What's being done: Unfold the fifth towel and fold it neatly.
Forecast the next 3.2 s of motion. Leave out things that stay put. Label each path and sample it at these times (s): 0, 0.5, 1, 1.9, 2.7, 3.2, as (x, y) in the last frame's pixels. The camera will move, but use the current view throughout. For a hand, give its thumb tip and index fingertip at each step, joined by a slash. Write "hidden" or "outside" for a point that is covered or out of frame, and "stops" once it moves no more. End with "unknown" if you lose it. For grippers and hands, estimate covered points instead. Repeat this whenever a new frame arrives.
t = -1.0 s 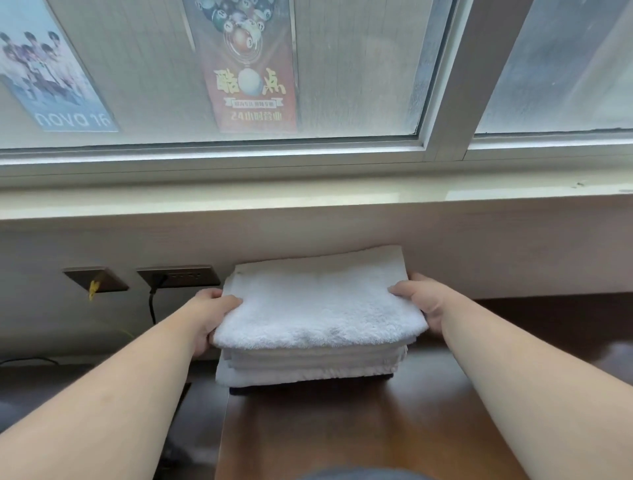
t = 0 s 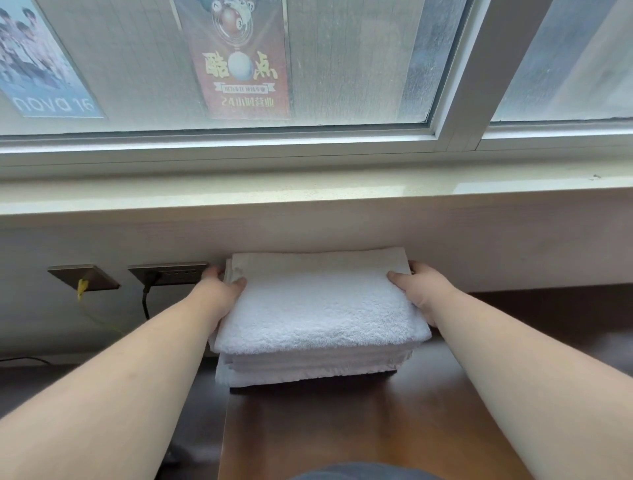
left hand: (246, 274)/(221, 267) (225, 280)/(220, 299) (278, 351)/(275, 313) (231, 343)/(254, 297) (234, 291)/(225, 296) (237, 278)/(232, 283)
right hand: (386, 272)/(390, 268) (398, 286)/(412, 281) (423, 300)/(426, 313) (379, 317)/(392, 285) (386, 331)/(356, 293) (387, 259)/(399, 251)

